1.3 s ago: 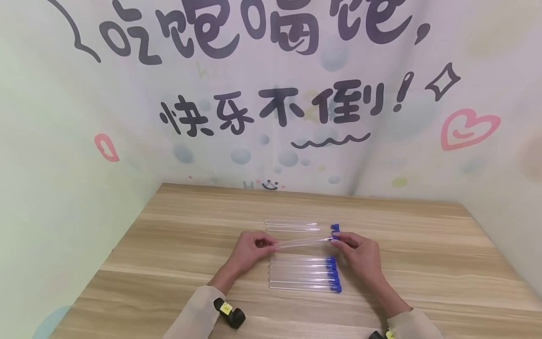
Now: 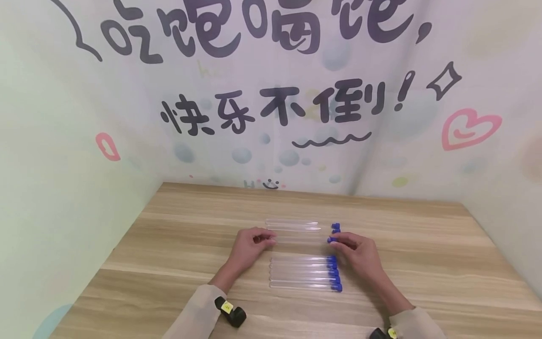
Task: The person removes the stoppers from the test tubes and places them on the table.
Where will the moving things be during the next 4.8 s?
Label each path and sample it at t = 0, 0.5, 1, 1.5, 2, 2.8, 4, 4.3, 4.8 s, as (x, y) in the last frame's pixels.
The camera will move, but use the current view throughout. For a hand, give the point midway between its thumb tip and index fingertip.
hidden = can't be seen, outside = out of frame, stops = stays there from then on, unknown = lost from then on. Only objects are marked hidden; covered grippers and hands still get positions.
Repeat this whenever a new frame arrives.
left hand: (274, 239) (271, 235) (271, 236) (271, 236) (271, 235) (271, 233) (277, 250) stops
right hand: (330, 241) (336, 237) (338, 238) (336, 238) (337, 238) (339, 231) (332, 249) (331, 251) (330, 254)

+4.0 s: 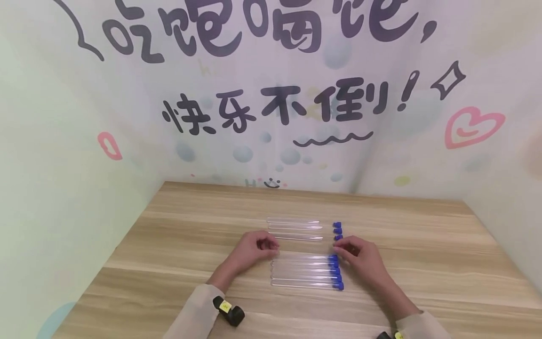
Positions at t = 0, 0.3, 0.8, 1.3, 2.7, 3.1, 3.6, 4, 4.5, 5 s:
clear test tube: (302, 257) (302, 257) (301, 257) (302, 252) (304, 246) (305, 246) (305, 246) (305, 246) (303, 246) (301, 248)
blue stopper: (334, 258) (334, 258) (332, 259) (332, 255) (334, 245) (336, 245) (336, 242) (336, 242) (334, 244) (332, 249)

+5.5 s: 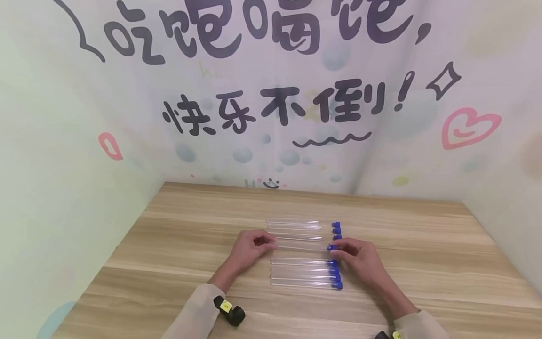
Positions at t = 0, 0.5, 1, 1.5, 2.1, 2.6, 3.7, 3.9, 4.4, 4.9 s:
blue stopper: (332, 248) (341, 241) (341, 246) stops
right hand: (330, 250) (340, 242) (338, 247) (338, 248) (339, 248) (339, 247) (338, 242) (336, 244) (332, 258) (332, 259)

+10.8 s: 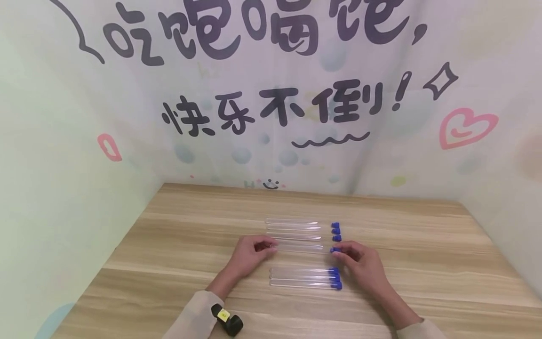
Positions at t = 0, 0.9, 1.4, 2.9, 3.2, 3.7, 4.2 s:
left hand: (276, 246) (275, 244) (274, 245) (272, 246) (272, 246) (274, 246) (276, 259)
right hand: (333, 250) (343, 251) (341, 254) (340, 252) (341, 249) (338, 258) (335, 266)

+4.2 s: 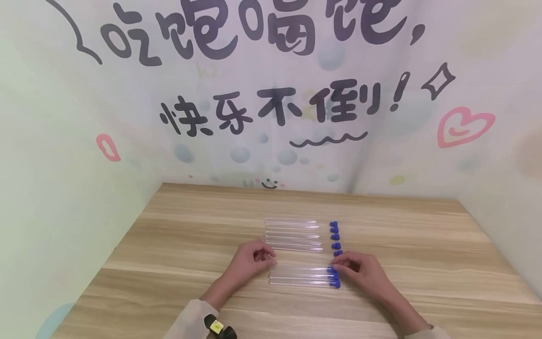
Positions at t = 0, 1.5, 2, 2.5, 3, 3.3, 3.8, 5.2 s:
clear test tube: (299, 268) (301, 258) stops
blue stopper: (332, 270) (332, 259) stops

